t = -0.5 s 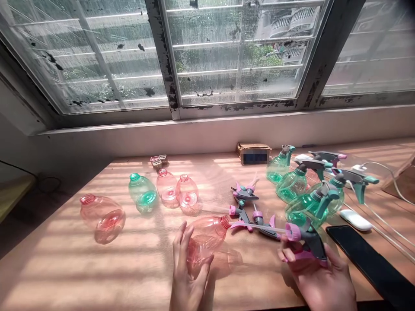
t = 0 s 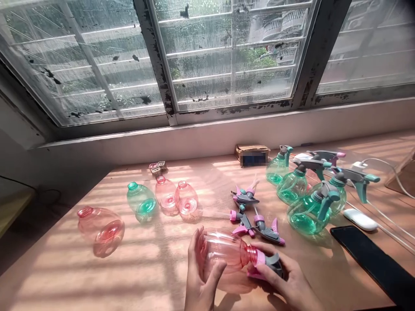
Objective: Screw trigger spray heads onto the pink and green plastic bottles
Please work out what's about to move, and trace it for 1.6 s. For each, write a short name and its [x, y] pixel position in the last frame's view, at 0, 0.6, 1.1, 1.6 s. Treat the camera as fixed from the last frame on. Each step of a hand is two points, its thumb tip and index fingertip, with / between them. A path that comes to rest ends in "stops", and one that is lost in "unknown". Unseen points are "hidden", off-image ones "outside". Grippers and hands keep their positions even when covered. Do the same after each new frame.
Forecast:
left hand: [216, 256]/[198, 232] [225, 266]/[198, 233] [222, 261]/[203, 235] [225, 265]/[201, 235]
right hand: [257, 261]/[250, 247] [244, 261]/[245, 256] [251, 256]/[253, 252] [249, 263]/[250, 260]

